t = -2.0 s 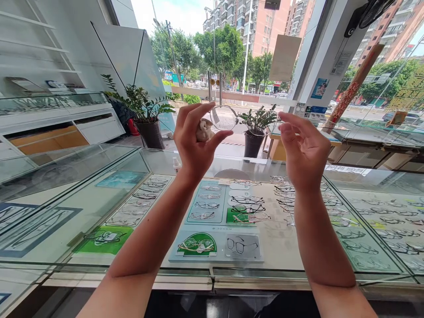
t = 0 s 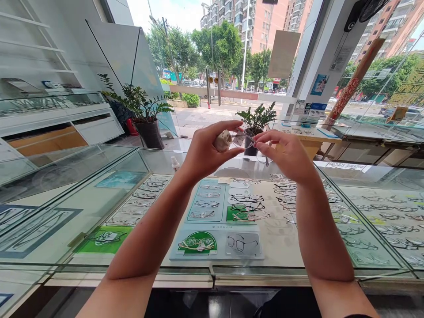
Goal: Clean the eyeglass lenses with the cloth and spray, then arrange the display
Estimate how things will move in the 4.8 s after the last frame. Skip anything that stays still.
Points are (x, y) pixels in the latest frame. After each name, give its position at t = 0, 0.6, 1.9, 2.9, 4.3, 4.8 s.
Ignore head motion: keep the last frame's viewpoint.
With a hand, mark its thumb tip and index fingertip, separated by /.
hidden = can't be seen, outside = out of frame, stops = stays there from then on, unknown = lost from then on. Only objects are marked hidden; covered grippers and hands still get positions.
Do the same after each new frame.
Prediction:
thin metal-frame eyeglasses: (248, 140) (256, 140) (248, 135) hidden (249, 182) (246, 162)
beige cleaning cloth: (223, 140) (215, 150) hidden hidden (208, 182) (208, 182)
left hand: (249, 151)/(243, 124) (227, 149)/(227, 142) (254, 142)/(251, 148) (247, 182)/(246, 184) (246, 182)/(246, 185) (247, 165)/(251, 167)
right hand: (256, 144)/(254, 149) (260, 140)/(259, 144) (250, 141)/(243, 143) (258, 141)/(260, 145) (257, 148)/(258, 152) (263, 150)/(257, 149)

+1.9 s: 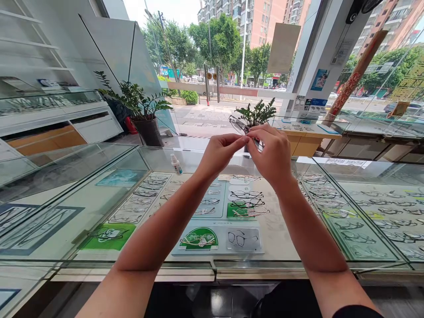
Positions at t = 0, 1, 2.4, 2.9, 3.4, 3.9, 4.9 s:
thin metal-frame eyeglasses: (246, 132) hidden (249, 178) (245, 159) (251, 132) (253, 137) (250, 139)
left hand: (253, 138)/(250, 145) (246, 179)/(246, 181) (245, 178)/(246, 182) (246, 162)/(250, 164) (247, 138)/(253, 128) (249, 140)/(256, 138) (252, 140)/(243, 146)
right hand: (249, 137)/(242, 140) (257, 137)/(259, 141) (256, 144)/(256, 148) (261, 146)/(256, 146) (250, 135)/(252, 140) (257, 134)/(257, 134) (255, 142)/(255, 143)

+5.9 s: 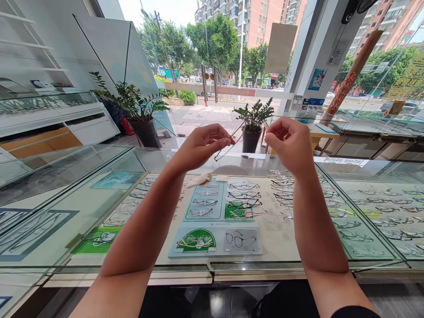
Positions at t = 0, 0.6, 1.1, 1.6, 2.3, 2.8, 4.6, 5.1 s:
thin metal-frame eyeglasses: (233, 138) (234, 137) (234, 136) (219, 128) (237, 140) (236, 141) (249, 135) (248, 137)
small white spray bottle: (172, 164) (172, 164) (172, 164) (172, 164) (172, 164) (172, 164) hidden (209, 121)
left hand: (235, 143)/(228, 144) (240, 138)/(231, 140) (242, 138)/(232, 140) (227, 122)/(217, 126) (245, 141)/(233, 144) (244, 142)/(232, 146) unknown
right hand: (267, 138)/(268, 139) (250, 137)/(250, 140) (253, 140)/(252, 138) (254, 148)/(251, 150) (240, 142)/(238, 143) (230, 149)/(226, 145) (244, 137)/(241, 143) (245, 136)/(239, 143)

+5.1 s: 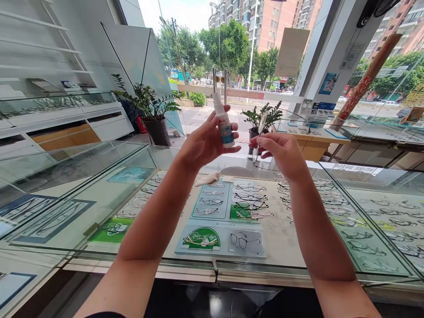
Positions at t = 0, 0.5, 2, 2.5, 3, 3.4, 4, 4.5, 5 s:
thin metal-frame eyeglasses: (259, 139) (254, 148) (257, 144) (257, 143) (257, 141) (258, 143) (256, 147) (266, 165) (262, 169)
beige cleaning cloth: (208, 178) (208, 178) (208, 178) (208, 178) (208, 178) (208, 178) (214, 180) (235, 196) (237, 188)
small white spray bottle: (223, 122) (221, 135) (209, 135) (208, 157) (208, 158) stops
left hand: (219, 110)/(229, 108) (211, 102)/(230, 137) (215, 137)/(213, 139) (218, 162)/(210, 156) unknown
right hand: (256, 137)/(250, 144) (251, 142)/(244, 150) (260, 132)/(249, 139) (258, 132)/(247, 139) (258, 132)/(248, 139) (259, 131)/(250, 139) (254, 139)/(245, 148) (265, 162)/(257, 166) (261, 167)/(252, 172)

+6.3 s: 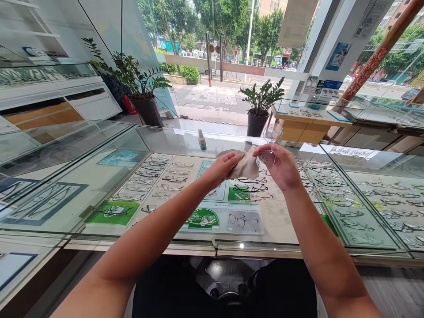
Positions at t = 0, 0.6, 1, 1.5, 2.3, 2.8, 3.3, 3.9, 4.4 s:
thin metal-frame eyeglasses: (270, 148) (271, 148) (266, 151) (258, 149) (267, 152) (258, 150) (256, 150) stops
beige cleaning cloth: (246, 165) (235, 156) (237, 157) (242, 164) (243, 160) (239, 167) (241, 167) (243, 173) (244, 176)
left hand: (243, 154)/(246, 159) (223, 140)/(226, 140) (232, 143)/(234, 143) (242, 154)/(244, 153) (240, 153)/(242, 156) (243, 151)/(232, 159) (251, 157)/(237, 162) (253, 161)/(242, 155) (253, 162)/(251, 169)
right hand: (270, 143)/(260, 150) (270, 142)/(260, 148) (264, 145)/(253, 150) (256, 149)/(248, 155) (263, 144)/(255, 150) (258, 148)/(248, 152) (254, 149)/(246, 153) (253, 150)/(244, 155) (251, 150)/(241, 152)

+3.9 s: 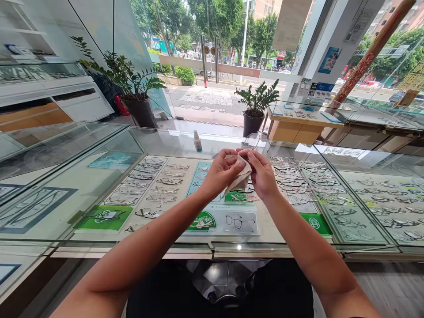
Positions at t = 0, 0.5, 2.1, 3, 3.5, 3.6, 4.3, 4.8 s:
left hand: (248, 163)/(238, 156) (248, 164)/(247, 171) (245, 158)/(241, 172) (247, 159)/(245, 170) (248, 165)/(246, 174) (250, 168)/(246, 173) (244, 157)/(242, 169) (252, 167)/(246, 166)
right hand: (248, 151)/(239, 156) (246, 152)/(236, 154) (240, 160)/(232, 156) (245, 159)/(231, 158) (245, 154)/(232, 160) (244, 154)/(233, 159) (244, 156)/(232, 158) (243, 157)/(237, 159)

